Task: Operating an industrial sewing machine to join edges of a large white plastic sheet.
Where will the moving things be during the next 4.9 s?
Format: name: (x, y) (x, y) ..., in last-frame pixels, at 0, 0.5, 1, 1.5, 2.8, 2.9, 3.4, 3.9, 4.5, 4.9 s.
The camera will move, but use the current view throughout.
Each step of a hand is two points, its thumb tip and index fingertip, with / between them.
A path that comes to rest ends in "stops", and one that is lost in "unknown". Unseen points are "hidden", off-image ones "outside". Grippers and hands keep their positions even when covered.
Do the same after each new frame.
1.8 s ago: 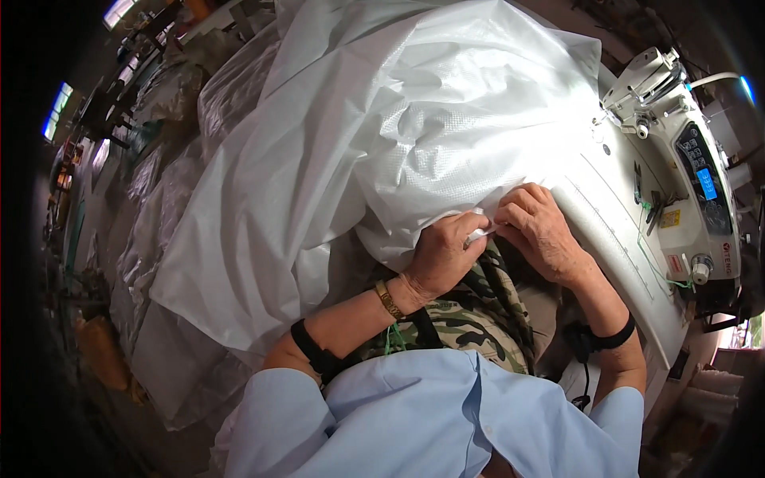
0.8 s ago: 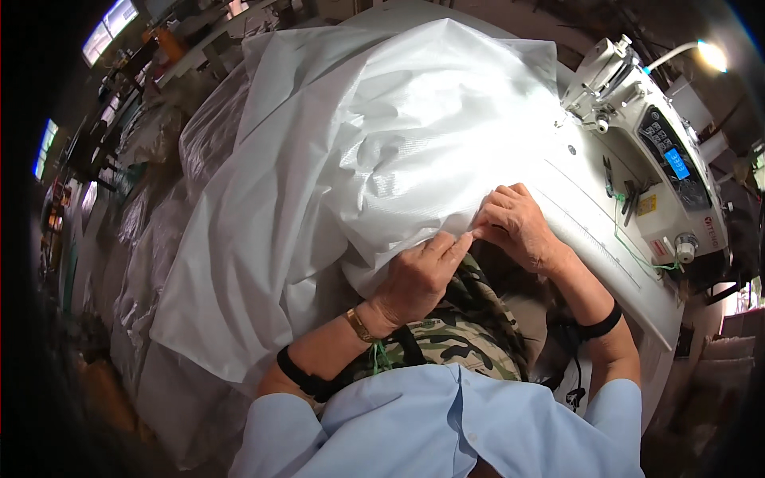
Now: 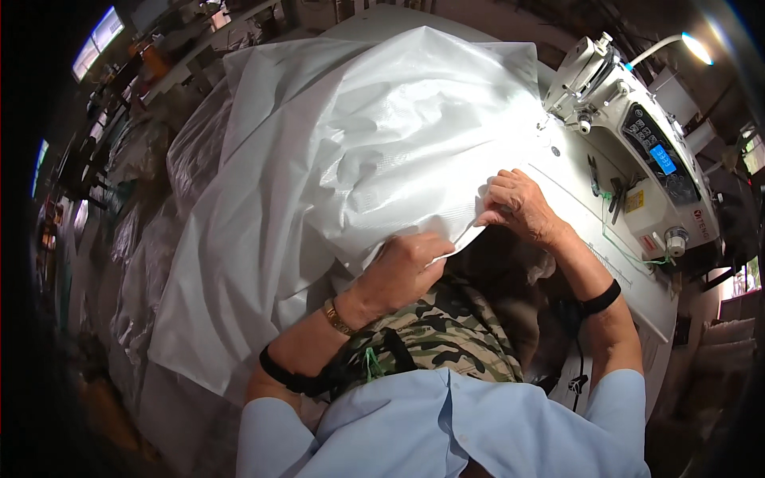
large white plastic sheet: (335, 179) (356, 168) (386, 149) (403, 138) (392, 133) (389, 139) (354, 155) (393, 149) (395, 172) (405, 180)
left hand: (442, 263)/(451, 252) (429, 266)/(443, 254) (462, 290)/(456, 289) (482, 257)/(477, 255) (530, 177)/(533, 148) (509, 211)/(518, 172) (368, 278)/(363, 264) (375, 320)/(374, 310) (373, 359)/(367, 354) (417, 333)/(405, 312)
right hand: (478, 227)/(491, 206) (499, 197)/(513, 172) (509, 177)/(527, 167) (513, 172)/(527, 161) (536, 167)/(540, 150) (533, 169)/(538, 150) (460, 250)/(466, 248) (468, 278)/(453, 275) (447, 330)/(419, 330) (426, 341)/(416, 333)

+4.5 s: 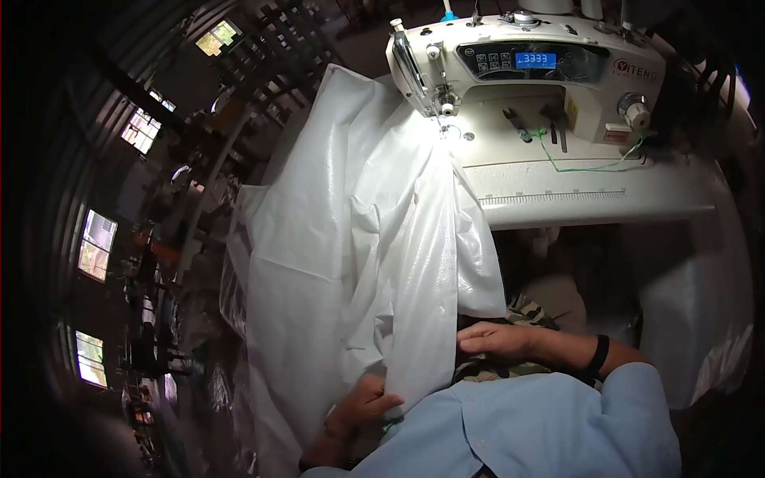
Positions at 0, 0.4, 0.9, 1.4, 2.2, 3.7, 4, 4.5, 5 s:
large white plastic sheet: (353, 251) (354, 256) (356, 255) (352, 253) (327, 284) (327, 298) stops
left hand: (409, 393)/(410, 390) (422, 359)/(406, 348) (417, 310)/(415, 311) (407, 294)/(409, 297) (442, 321)/(440, 317) (446, 321)/(445, 312) (446, 320)/(444, 312) (442, 319)/(446, 311) (436, 306)/(436, 309)
right hand: (459, 345)/(443, 353) (441, 361)/(441, 357) (435, 358)/(444, 340) (412, 337)/(406, 316) (466, 309)/(466, 301) (473, 311)/(472, 304) (470, 305)/(472, 299) (457, 318)/(444, 311) (466, 297)/(459, 290)

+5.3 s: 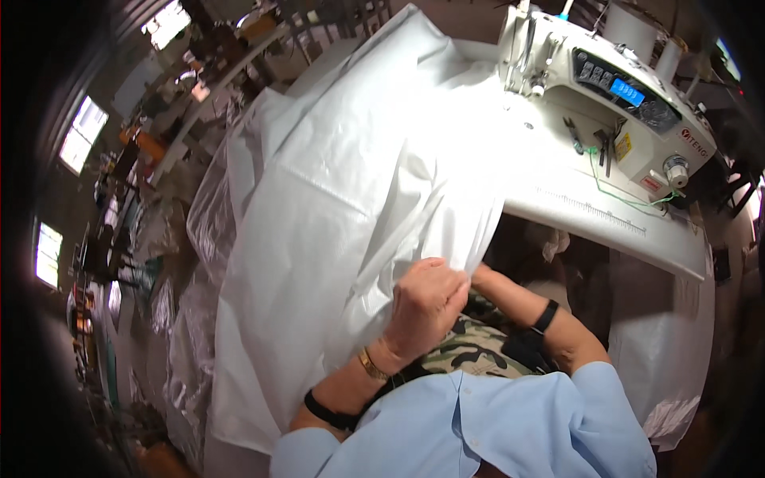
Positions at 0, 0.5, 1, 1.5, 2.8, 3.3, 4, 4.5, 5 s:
large white plastic sheet: (344, 215) (331, 160) (325, 105) (314, 157) (328, 197) (326, 209) (315, 219) (313, 217) (332, 223)
left hand: (462, 284)/(460, 286) (439, 273)/(437, 269) (364, 217)/(367, 211) (400, 270)/(399, 268) (433, 290)/(429, 292) (424, 294)/(392, 271) (417, 264)/(387, 251) (397, 248)/(390, 236) (384, 344)/(385, 340)
right hand: (441, 232)/(433, 223) (393, 181)/(392, 175) (371, 157)/(378, 148) (425, 213)/(416, 189) (452, 279)/(444, 274) (449, 275)/(436, 266) (439, 261)/(430, 250) (431, 252)/(429, 239) (457, 283)/(447, 276)

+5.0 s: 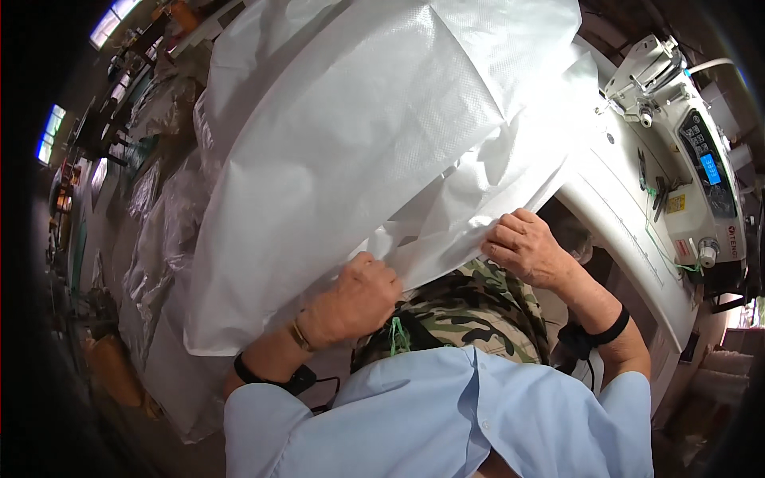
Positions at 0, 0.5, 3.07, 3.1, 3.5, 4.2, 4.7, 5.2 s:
large white plastic sheet: (382, 143) (390, 152) (380, 164) (381, 164) (379, 167) (381, 165) stops
left hand: (396, 298)/(398, 295) (466, 266)/(482, 257) (475, 248)/(481, 238) (475, 248)/(481, 238) (474, 247)/(482, 240) (475, 242)/(479, 235) (478, 249)/(479, 238) (480, 248)/(480, 236)

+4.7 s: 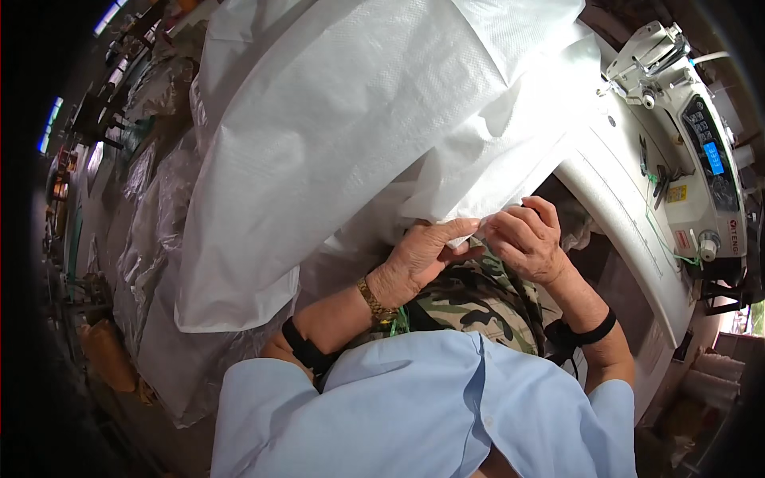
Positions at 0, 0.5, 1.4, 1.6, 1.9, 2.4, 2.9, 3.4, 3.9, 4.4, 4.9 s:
large white plastic sheet: (374, 129) (374, 129) (368, 134) (369, 134) (371, 134) (377, 129) (380, 122) (384, 106) (404, 72) (416, 58) (414, 62)
left hand: (472, 224)/(474, 213) (475, 222)/(475, 211) (472, 218)/(473, 204) (475, 221)/(469, 204) (473, 227)/(466, 205) (461, 229)/(476, 230) (476, 227)/(490, 202) (469, 230)/(476, 223) (481, 226)/(482, 224) (472, 197)/(498, 197) (465, 188)/(482, 193)
right hand: (494, 240)/(491, 236) (492, 233)/(493, 233) (491, 228)/(492, 228) (489, 229)/(489, 228) (484, 228)/(485, 222) (488, 234)/(483, 222) (487, 229)/(491, 224) (519, 194)/(525, 184) (511, 193)/(521, 188) (525, 175)/(543, 164) (539, 158)/(553, 148)

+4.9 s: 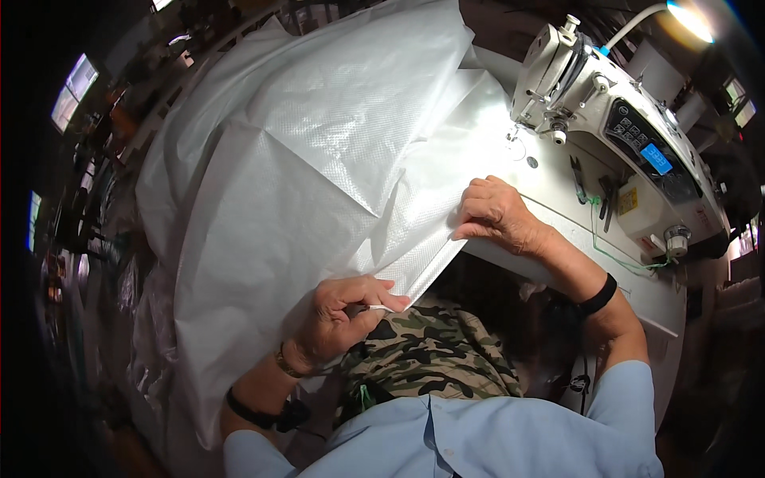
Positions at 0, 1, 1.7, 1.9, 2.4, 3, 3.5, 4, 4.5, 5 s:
large white plastic sheet: (305, 201) (315, 201) (330, 185) (332, 179) (338, 171) (353, 161) (347, 154) (353, 152) stops
left hand: (376, 313)/(393, 313) (394, 333)/(411, 325) (427, 338)/(438, 336) (428, 319)/(435, 318) (439, 296)/(438, 299) (480, 249)/(486, 241) (488, 216)/(492, 209) (481, 223)/(483, 220) (472, 244)/(473, 241) (473, 264)/(486, 243)
right hand: (455, 243)/(471, 223) (483, 192)/(495, 176) (488, 202)/(501, 181) (489, 196)/(503, 173) (484, 198)/(500, 162) (492, 189)/(501, 169) (501, 185)/(499, 174) (496, 198)/(497, 192) (497, 203)/(495, 195) (493, 216)/(496, 205)

